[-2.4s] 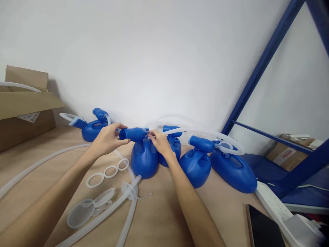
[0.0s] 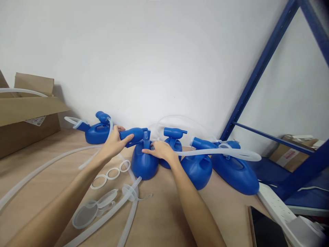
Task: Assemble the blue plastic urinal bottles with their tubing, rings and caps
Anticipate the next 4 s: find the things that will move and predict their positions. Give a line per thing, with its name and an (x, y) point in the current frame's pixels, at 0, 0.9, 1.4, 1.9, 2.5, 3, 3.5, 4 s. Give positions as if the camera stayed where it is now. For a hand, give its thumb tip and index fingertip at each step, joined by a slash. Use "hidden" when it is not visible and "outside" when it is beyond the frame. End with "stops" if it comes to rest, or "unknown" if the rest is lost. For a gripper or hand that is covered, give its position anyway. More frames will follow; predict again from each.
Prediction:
blue plastic urinal bottle: (144, 163) (144, 169) stops
blue funnel spout with clip: (134, 135) (146, 141) stops
left hand: (134, 133)/(125, 130) (139, 142)/(143, 134) unknown
right hand: (141, 150)/(149, 149) (142, 157)/(149, 159) unknown

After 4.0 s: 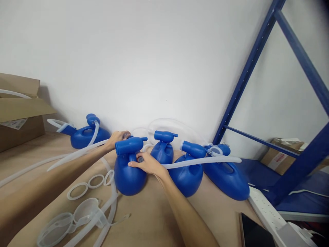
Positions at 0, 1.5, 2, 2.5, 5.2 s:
translucent corrugated tube with cap: (205, 160) (151, 85) (108, 78) (121, 98) hidden
right hand: (127, 163)/(137, 164) (143, 150)/(143, 150) (165, 128)/(164, 128) (198, 113)/(194, 114) (98, 176)/(104, 158)

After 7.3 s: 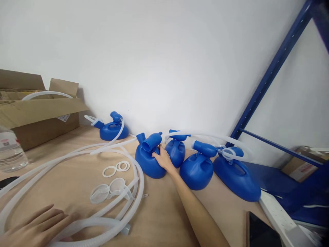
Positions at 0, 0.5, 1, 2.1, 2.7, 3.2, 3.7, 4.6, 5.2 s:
blue funnel spout with clip: (152, 142) (151, 144) (151, 146) (154, 148) (154, 147) (154, 145) (154, 149) stops
translucent corrugated tube with cap: (111, 143) (111, 143) (111, 143) (111, 143) (111, 143) (101, 141) (96, 140) (84, 163) (83, 166)
white plastic ring: hidden (135, 137) (135, 137) (128, 138) (116, 169) (113, 183) stops
right hand: (152, 153)/(155, 144) (153, 155)/(152, 146) (153, 157)/(151, 145) (153, 159)/(151, 154) (153, 158)/(150, 152) (154, 156)/(151, 148) (150, 157)/(150, 145) (149, 158)/(149, 150) (148, 156)/(148, 149)

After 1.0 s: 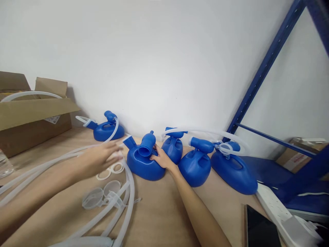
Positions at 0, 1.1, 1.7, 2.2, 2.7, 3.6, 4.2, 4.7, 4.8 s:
blue plastic urinal bottle: (108, 131) (108, 131) (108, 131) (108, 131) (107, 131) (105, 134) (111, 137) stops
translucent corrugated tube with cap: (109, 139) (109, 139) (109, 139) (96, 141) (89, 142) (77, 166) (75, 169) (78, 164) (78, 164)
white plastic ring: (126, 138) (122, 138) (111, 171) (108, 186) stops
left hand: (121, 162)/(122, 156) (126, 132)/(119, 140) (113, 171)/(104, 171) unknown
right hand: (150, 156)/(147, 144) (149, 158)/(147, 154) (149, 157)/(147, 152) (150, 155)/(148, 147) (147, 156)/(147, 144) (145, 157)/(145, 149) stops

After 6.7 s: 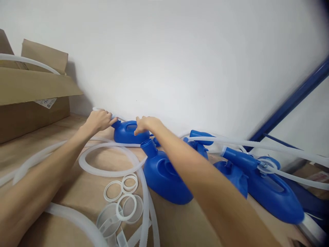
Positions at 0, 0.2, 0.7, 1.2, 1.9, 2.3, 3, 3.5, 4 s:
blue funnel spout with clip: (156, 142) (156, 142) (156, 142) (156, 142) (156, 142) (156, 142) (156, 142) (162, 141) (163, 145)
translucent corrugated tube with cap: (93, 169) (94, 174) (93, 173) (92, 178) stops
white plastic ring: hidden hidden (113, 120) (113, 121) (111, 118) (111, 132) (134, 208) stops
left hand: (117, 118)/(109, 121) (118, 119)/(112, 121) (111, 115)/(110, 117) (114, 119)/(112, 121) (118, 116)/(107, 120) (122, 135)/(105, 137) (128, 125)/(127, 115) (123, 129)/(124, 125) (123, 129)/(124, 125)
right hand: (135, 137)/(136, 121) (130, 138)/(130, 121) (133, 137)/(131, 124) (134, 138)/(132, 124) (136, 139)/(131, 125) (136, 139)/(131, 125) (164, 137)/(162, 127) (166, 146)/(163, 136) (160, 147)/(161, 142)

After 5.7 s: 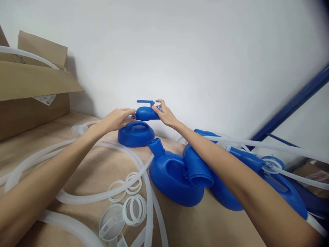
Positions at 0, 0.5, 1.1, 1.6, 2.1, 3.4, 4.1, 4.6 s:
blue funnel spout with clip: (148, 113) (147, 117) (144, 116) (144, 118) (144, 114) (146, 116) (142, 112) (140, 112)
translucent corrugated tube with cap: (80, 200) (75, 204) (75, 207) (75, 208) (73, 206) stops
left hand: (137, 120)/(135, 119) (136, 124)/(131, 125) (135, 124)/(127, 123) (130, 133)/(127, 131) (144, 125)/(138, 125) (141, 124)/(132, 125) (135, 123)/(131, 122) unknown
right hand: (152, 106)/(154, 103) (151, 107)/(152, 113) (148, 104)/(148, 109) (146, 105)/(146, 110) (147, 101)/(148, 105) (153, 104)/(148, 104) (151, 119)/(148, 109) (154, 116)/(148, 104)

